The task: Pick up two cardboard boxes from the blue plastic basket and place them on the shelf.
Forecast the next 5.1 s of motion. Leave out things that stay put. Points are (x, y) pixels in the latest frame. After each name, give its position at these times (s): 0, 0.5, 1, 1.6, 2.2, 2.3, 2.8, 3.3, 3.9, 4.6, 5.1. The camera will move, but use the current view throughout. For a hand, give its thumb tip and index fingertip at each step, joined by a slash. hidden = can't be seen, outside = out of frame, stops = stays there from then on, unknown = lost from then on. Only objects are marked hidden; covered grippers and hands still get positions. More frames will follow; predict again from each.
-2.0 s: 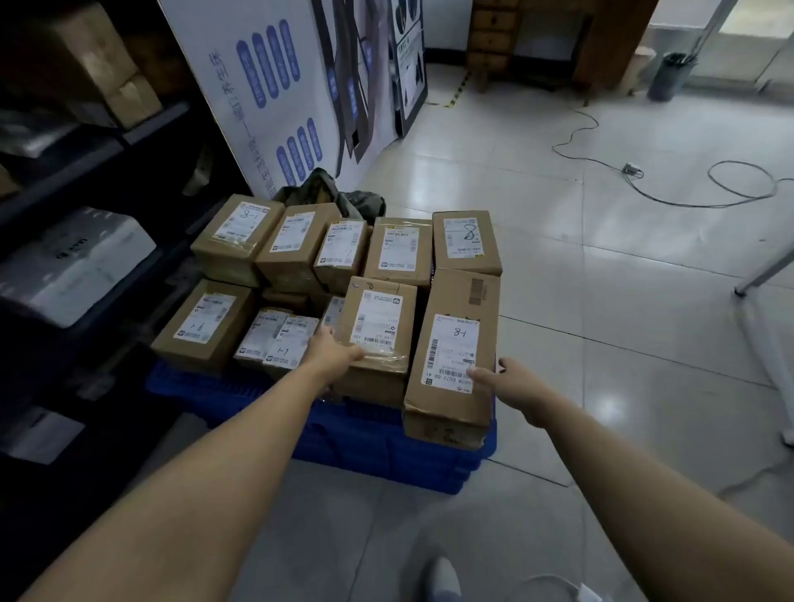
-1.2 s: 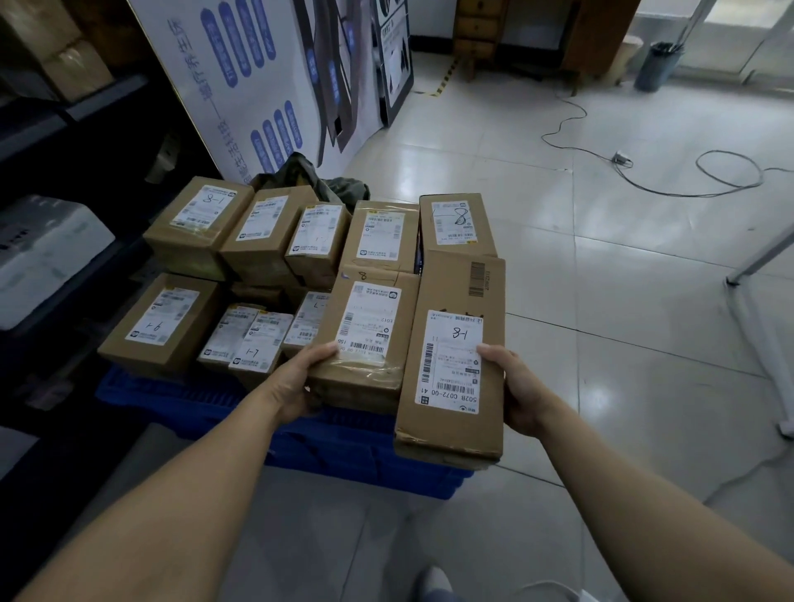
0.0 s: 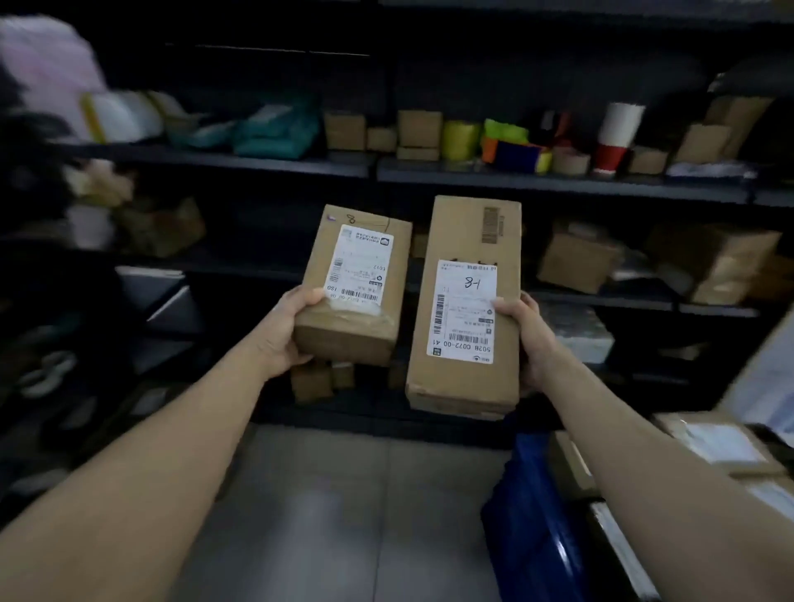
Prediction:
medium taped cardboard box: (355, 283) outside hidden outside outside outside outside outside outside stops
long cardboard box marked 1-8: (466, 304) (144, 373) outside outside outside outside outside outside outside outside hidden
left hand: (323, 290)/(325, 289) outside unknown
right hand: (488, 305)/(501, 293) (171, 352)/(197, 327) outside outside outside outside outside outside outside outside outside

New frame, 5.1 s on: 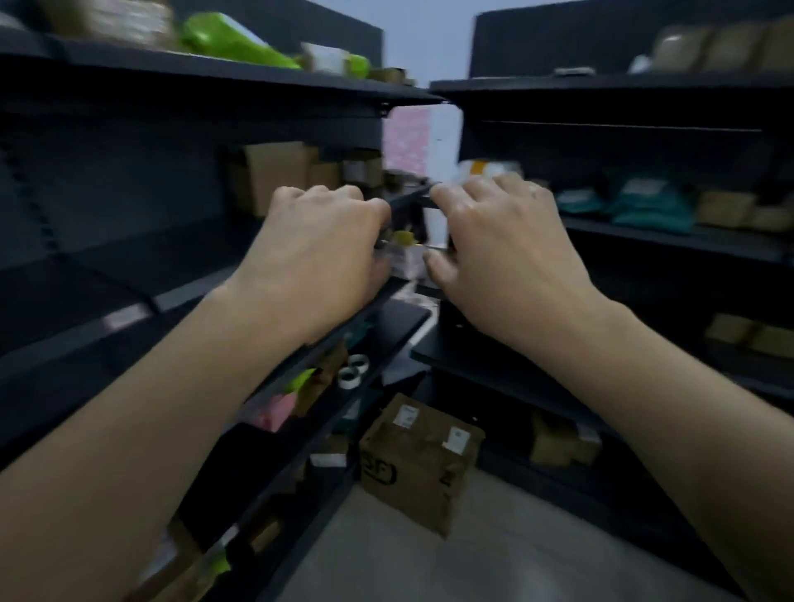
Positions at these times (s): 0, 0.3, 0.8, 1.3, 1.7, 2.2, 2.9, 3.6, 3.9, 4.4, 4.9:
left hand: (396, 248)/(383, 220) outside unknown
right hand: (423, 244)/(434, 194) outside unknown

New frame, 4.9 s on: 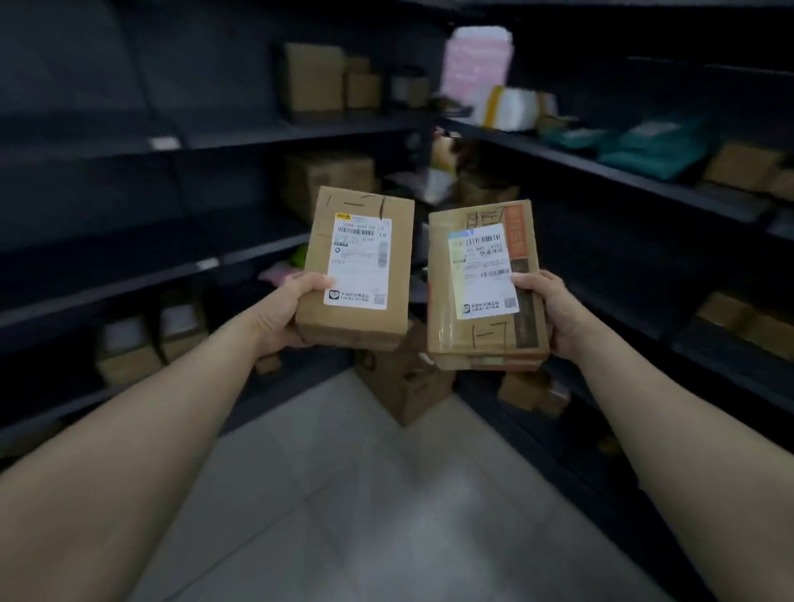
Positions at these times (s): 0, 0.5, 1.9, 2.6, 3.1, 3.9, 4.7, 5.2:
medium plain cardboard box: (357, 267) outside outside (8, 160) (8, 160) hidden hidden hidden
cardboard box with orange print: (486, 284) (155, 259) (83, 190) (89, 181) (89, 181) hidden hidden hidden
left hand: (335, 281)/(333, 277) outside (24, 242)/(35, 264) (41, 236)/(28, 237) (144, 131)/(151, 119) (309, 147)/(330, 122) outside outside
right hand: (506, 277)/(518, 275) (199, 254)/(232, 248) (134, 211)/(135, 225) (142, 212)/(150, 214) (165, 140)/(174, 125) (329, 146)/(349, 129) unknown

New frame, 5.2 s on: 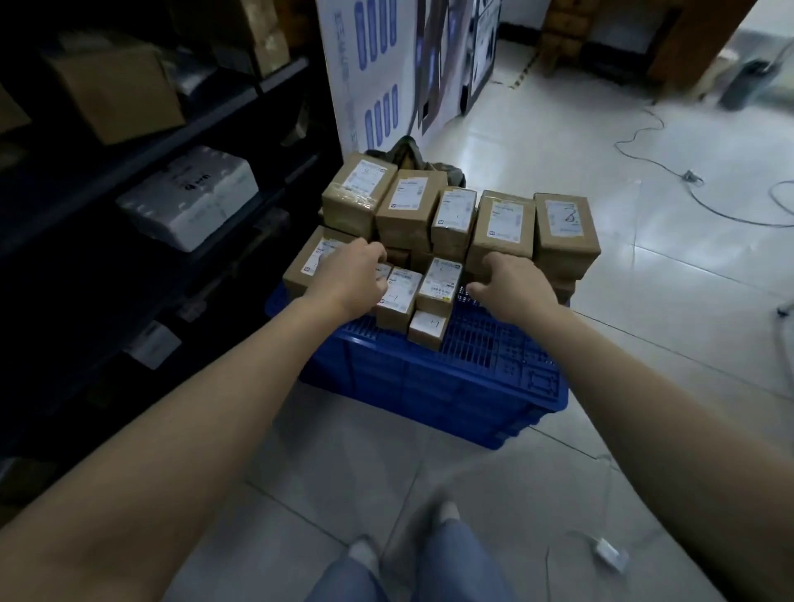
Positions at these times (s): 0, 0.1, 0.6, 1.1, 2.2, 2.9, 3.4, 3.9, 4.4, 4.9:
small cardboard box marked 1-7: (397, 298) (397, 298) (397, 298) (404, 295) (407, 307) (366, 238) (84, 159) hidden hidden hidden
small cardboard box with inverted label: (439, 285) (439, 285) (439, 285) (443, 284) (445, 297) (417, 229) (185, 129) outside hidden hidden
left hand: (385, 273)/(382, 255) (381, 271)/(377, 259) (388, 298)/(382, 287) (398, 309)/(393, 299) (403, 312)/(395, 301) (363, 245)/(367, 246) (76, 201)/(102, 188) unknown
right hand: (469, 281)/(485, 269) (464, 282)/(478, 271) (455, 288)/(463, 298) (441, 287)/(443, 294) (445, 306)/(456, 302) (421, 244)/(421, 244) (221, 164)/(212, 163) outside unknown

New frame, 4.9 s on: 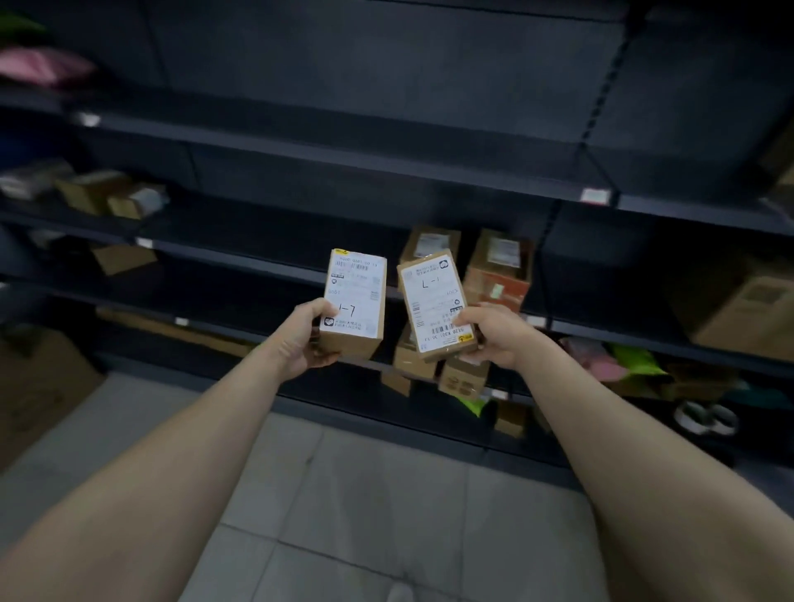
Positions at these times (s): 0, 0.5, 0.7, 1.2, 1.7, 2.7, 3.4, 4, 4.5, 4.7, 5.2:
small cardboard box marked 1-7: (354, 302) (319, 248) (312, 234) (300, 227) (312, 228) (278, 188) hidden hidden hidden hidden hidden
small cardboard box with inverted label: (435, 304) (386, 255) (372, 245) (364, 260) (368, 264) (369, 253) stops
left hand: (337, 314)/(343, 308) (310, 256)/(306, 261) (305, 242)/(309, 246) (298, 234)/(300, 243) (310, 237)/(312, 243) (363, 195)/(381, 186) unknown
right hand: (453, 326)/(450, 315) (392, 255)/(392, 253) (371, 244)/(371, 243) (352, 246)/(361, 255) (360, 253)/(361, 256) (390, 200)/(409, 196) unknown

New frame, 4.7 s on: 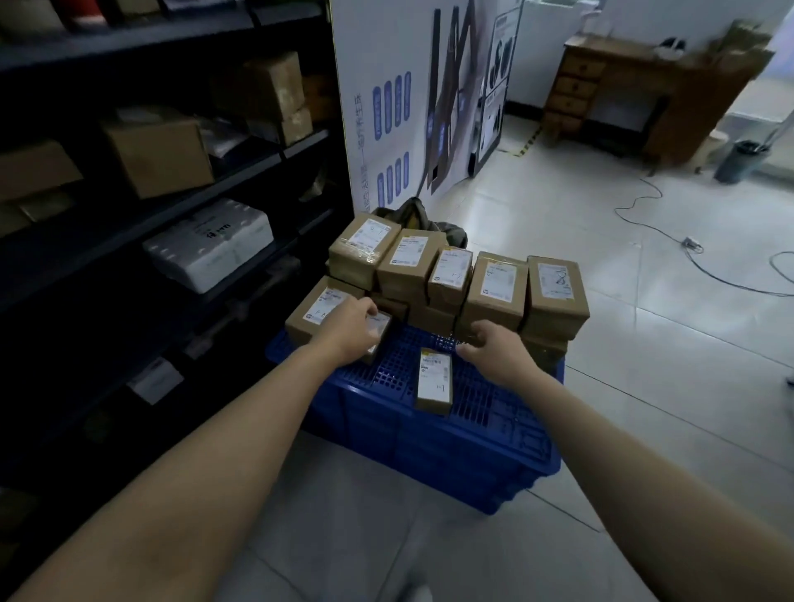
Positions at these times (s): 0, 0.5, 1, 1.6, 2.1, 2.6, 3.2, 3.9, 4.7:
small cardboard box with white label: (376, 330) (376, 330) (371, 329) (388, 339) (383, 323) (344, 191) (51, 140) hidden hidden
small flat cardboard box marked 1-7: (434, 380) (434, 380) (434, 380) (423, 367) (416, 348) (389, 204) (163, 141) hidden hidden
left hand: (377, 328)/(375, 312) (359, 338)/(353, 321) (374, 342)/(359, 326) (390, 350)/(379, 344) (376, 324)/(370, 325) (330, 199)/(346, 193) (13, 148)/(43, 138) unknown
right hand: (455, 344)/(472, 322) (436, 360)/(455, 354) (424, 377)/(447, 376) (413, 364)/(429, 362) (405, 347)/(414, 343) (390, 197)/(394, 201) (170, 130)/(170, 130) unknown

